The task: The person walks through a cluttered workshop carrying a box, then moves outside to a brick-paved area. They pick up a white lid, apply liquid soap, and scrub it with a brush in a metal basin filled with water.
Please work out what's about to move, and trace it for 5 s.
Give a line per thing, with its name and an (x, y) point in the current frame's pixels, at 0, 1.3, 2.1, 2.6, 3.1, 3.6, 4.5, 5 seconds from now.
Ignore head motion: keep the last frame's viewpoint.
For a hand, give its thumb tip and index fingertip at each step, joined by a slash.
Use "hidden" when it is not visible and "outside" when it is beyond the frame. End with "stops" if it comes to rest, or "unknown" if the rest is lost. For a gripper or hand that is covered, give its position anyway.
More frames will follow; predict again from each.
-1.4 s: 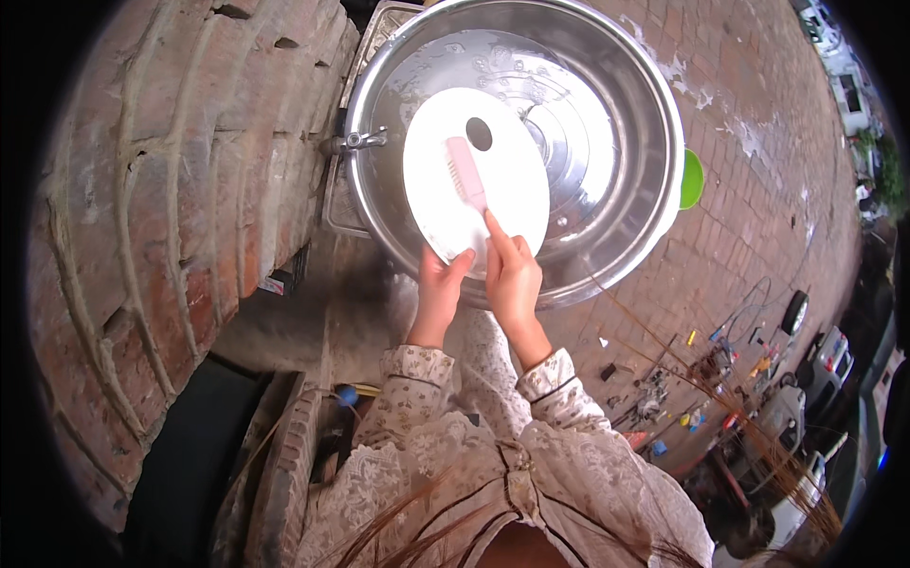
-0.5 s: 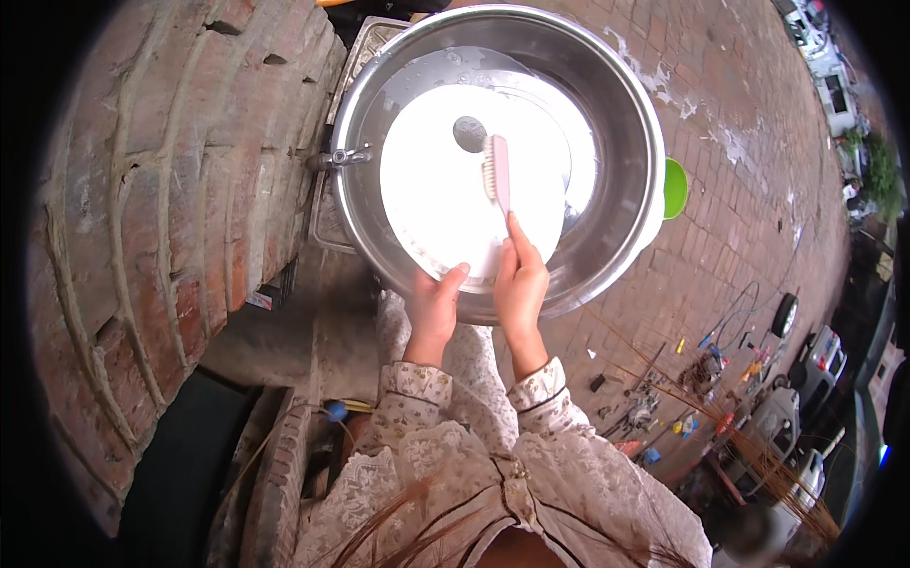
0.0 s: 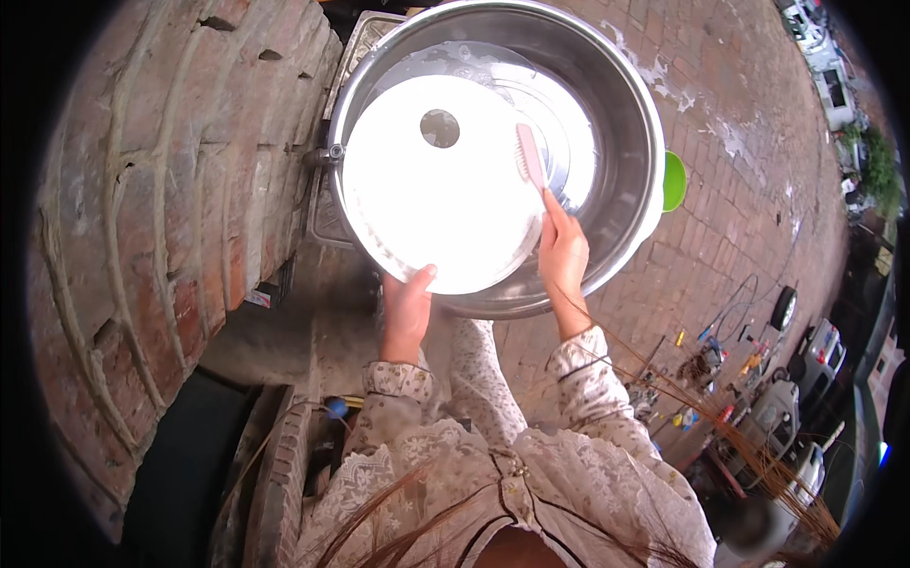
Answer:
white round plastic lid: (444, 185) (416, 139) (410, 130) (418, 125) (418, 134) (486, 206) (471, 220) (474, 225)
pink scrub brush: (532, 162) (476, 237) (456, 252) (492, 238) (531, 210) (601, 173) (461, 173) (465, 161)
left hand: (431, 271)/(411, 234) (433, 226)/(411, 200) (401, 209)/(405, 191) (409, 207)/(399, 182) (382, 208)/(380, 181) (370, 191)/(403, 186) (425, 240)/(415, 199) (426, 238)/(415, 201)
right hand: (548, 218)/(549, 192) (495, 304)/(500, 275) (494, 311)/(487, 282) (520, 301)/(516, 271) (563, 272)/(556, 241) (584, 216)/(601, 200) (507, 231)/(493, 207) (497, 224)/(487, 194)

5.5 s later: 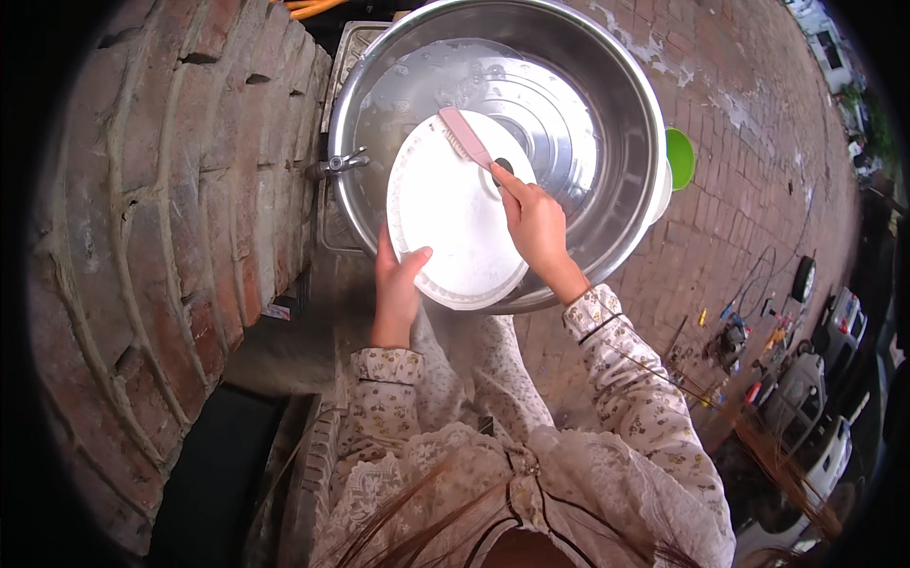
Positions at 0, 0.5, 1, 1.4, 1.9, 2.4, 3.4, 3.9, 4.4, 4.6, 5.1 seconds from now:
white round plastic lid: (461, 210) (452, 196) (436, 199) (422, 199) (406, 159) (409, 149) (458, 176) (456, 196) (448, 190) (472, 192) (436, 171)
pink scrub brush: (468, 141) (470, 131) (475, 119) (501, 106) (513, 87) (510, 90) (477, 177) (519, 163) (504, 181) (470, 162) (444, 186)
left hand: (425, 251)/(405, 212) (430, 253)/(402, 215) (400, 252)/(375, 214) (349, 253)/(337, 210) (352, 239)/(333, 198) (375, 228)/(361, 198) (395, 227)/(414, 208) (406, 254)/(412, 233) (401, 253)/(406, 232) (415, 251)/(419, 230) (385, 241)/(390, 218)
right hand: (506, 191)/(499, 168) (491, 185)/(488, 163) (508, 174)/(500, 149) (559, 157)/(540, 132) (556, 145)/(543, 118) (540, 154)/(536, 127) (497, 241)/(495, 208) (529, 221)/(530, 196) (515, 245)/(519, 214) (496, 234)/(493, 200) (492, 250)/(481, 218)

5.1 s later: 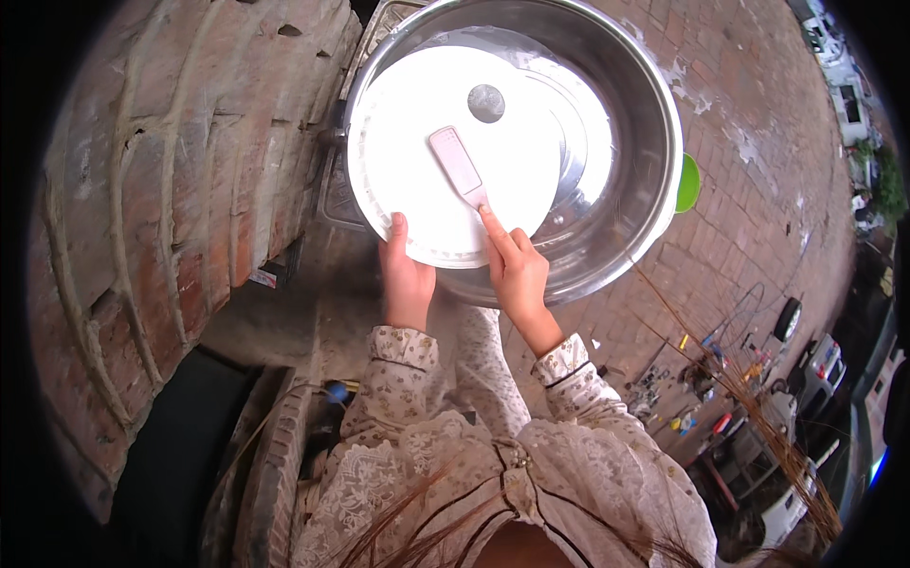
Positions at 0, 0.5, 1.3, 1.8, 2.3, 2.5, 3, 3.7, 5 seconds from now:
white round plastic lid: (454, 156) (464, 190) (475, 181) (464, 149) (469, 138) (467, 136) (464, 143) (470, 143) (481, 142)
pink scrub brush: (461, 172) (499, 111) (494, 154) (477, 112) (420, 151) (495, 158) (538, 159) (520, 106) (515, 197)
left hand: (393, 218)/(400, 196) (402, 232)/(408, 212) (417, 210)/(431, 199) (417, 180)/(405, 188) (404, 166)/(416, 157) (405, 177)/(415, 165) (409, 185)/(419, 179) (439, 180)/(434, 185) (427, 180)/(430, 178)
right hand: (499, 243)/(493, 210) (533, 168)/(526, 141) (512, 215)/(513, 187) (495, 152)/(503, 130) (442, 172)/(458, 175) (516, 185)/(533, 187) (543, 189)/(557, 202) (527, 127)/(543, 137) (548, 191)/(559, 182)

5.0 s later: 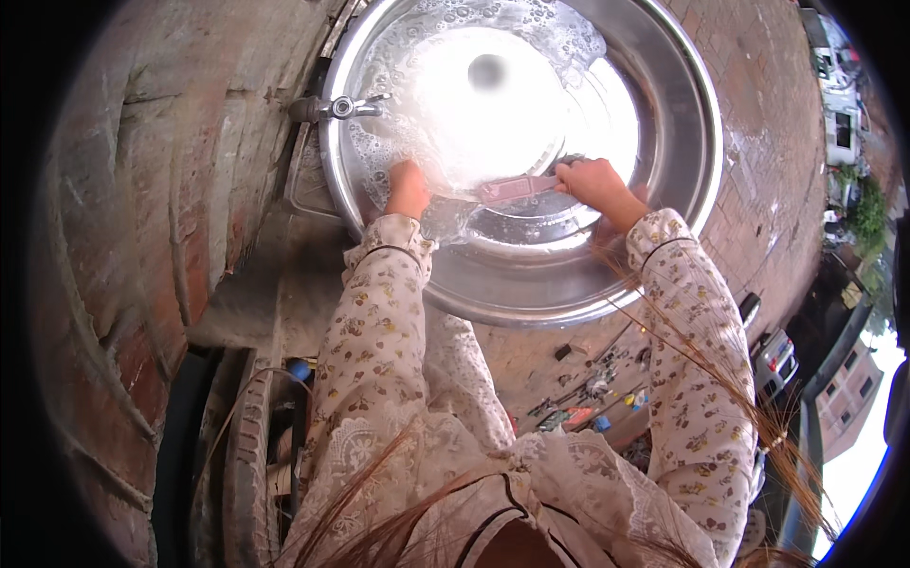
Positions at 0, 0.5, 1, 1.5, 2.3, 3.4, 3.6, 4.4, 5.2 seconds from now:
white round plastic lid: (483, 116) (474, 108) (469, 118) (505, 115) (469, 144) (473, 109) (479, 116) (477, 120) (464, 131)
pink scrub brush: (519, 187) (574, 66) (566, 124) (576, 149) (564, 112) (461, 99) (429, 136) (479, 86) (498, 115)
left hand: (416, 154)/(418, 150) (480, 182)/(442, 154) (475, 199)/(464, 164) (485, 198)/(475, 165) (427, 183)/(426, 180) (388, 147)/(413, 134) (396, 146)/(418, 139) (402, 159)/(420, 154) (386, 162)/(405, 163)
right hand: (558, 187)/(570, 177) (582, 105)/(599, 116) (544, 160)/(547, 166) (564, 149)/(547, 152) (562, 155)/(569, 141) (480, 149)/(478, 122) (466, 177)/(458, 150) (485, 126)/(489, 105) (530, 134)/(519, 119)

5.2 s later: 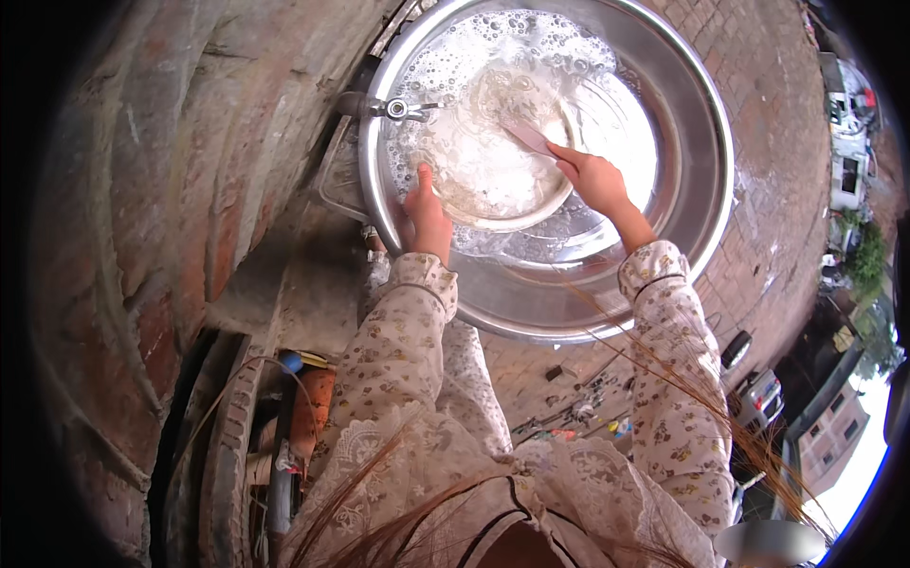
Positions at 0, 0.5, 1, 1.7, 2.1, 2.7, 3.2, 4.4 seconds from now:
white round plastic lid: (495, 148) (501, 153) (509, 148) (493, 127) (500, 123) (508, 112) (502, 120) (541, 120)
pink scrub brush: (530, 138) (546, 100) (578, 144) (557, 192) (545, 196) (527, 177) (510, 77) (468, 79)
left hand: (417, 167)/(434, 170) (434, 169)/(431, 180) (429, 163)/(431, 173) (427, 137)/(427, 141) (427, 140)/(431, 149) (420, 120)/(433, 121) (427, 129)/(440, 125) (459, 141)/(472, 132)
right hand: (559, 160)/(549, 144) (588, 119)/(567, 103) (595, 199)/(589, 162) (596, 231)/(585, 199) (564, 247)/(560, 214) (574, 188)/(550, 175) (530, 106)/(525, 90) (495, 123)/(486, 105)

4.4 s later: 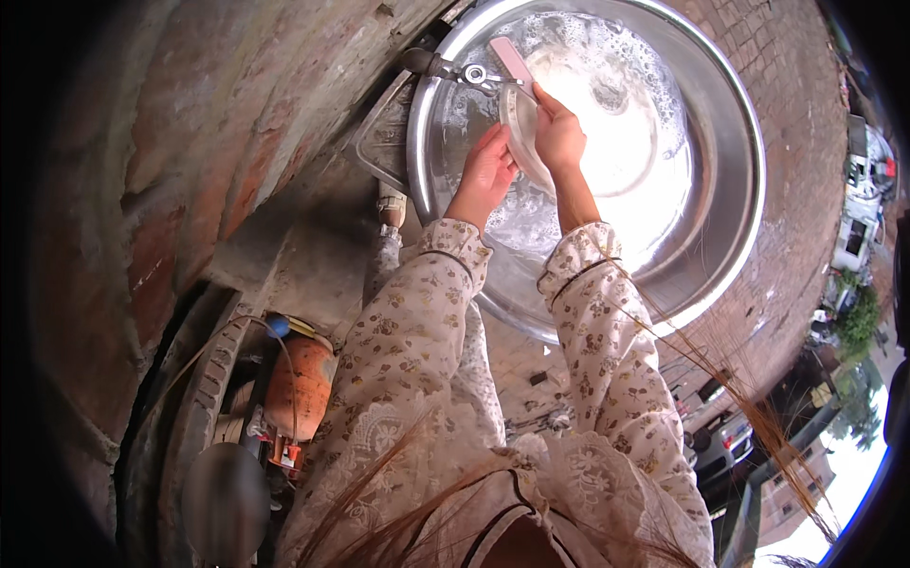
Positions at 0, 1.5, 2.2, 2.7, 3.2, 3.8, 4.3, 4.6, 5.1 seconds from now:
white round plastic lid: (580, 121) (537, 128) (531, 133) (531, 131) (532, 123) (534, 117) (530, 125) (523, 129) (518, 135)
pink scrub brush: (515, 68) (487, 113) (497, 180) (519, 193) (509, 209) (496, 203) (566, 181) (598, 142) (589, 164)
left hand: (496, 127)/(508, 121) (463, 148)/(473, 144) (453, 143)/(472, 138) (467, 143)/(464, 135) (471, 134)/(457, 132) (470, 135)/(454, 136) (469, 143)/(453, 141) (466, 148)/(449, 148) (465, 162)/(450, 164)
right hand: (535, 115)/(528, 97) (485, 151)/(492, 135) (539, 217)/(525, 196) (570, 206)/(551, 198) (561, 217)/(535, 202) (552, 212)/(523, 199) (612, 208)/(595, 189) (612, 185)/(607, 167) (570, 207)/(579, 189)

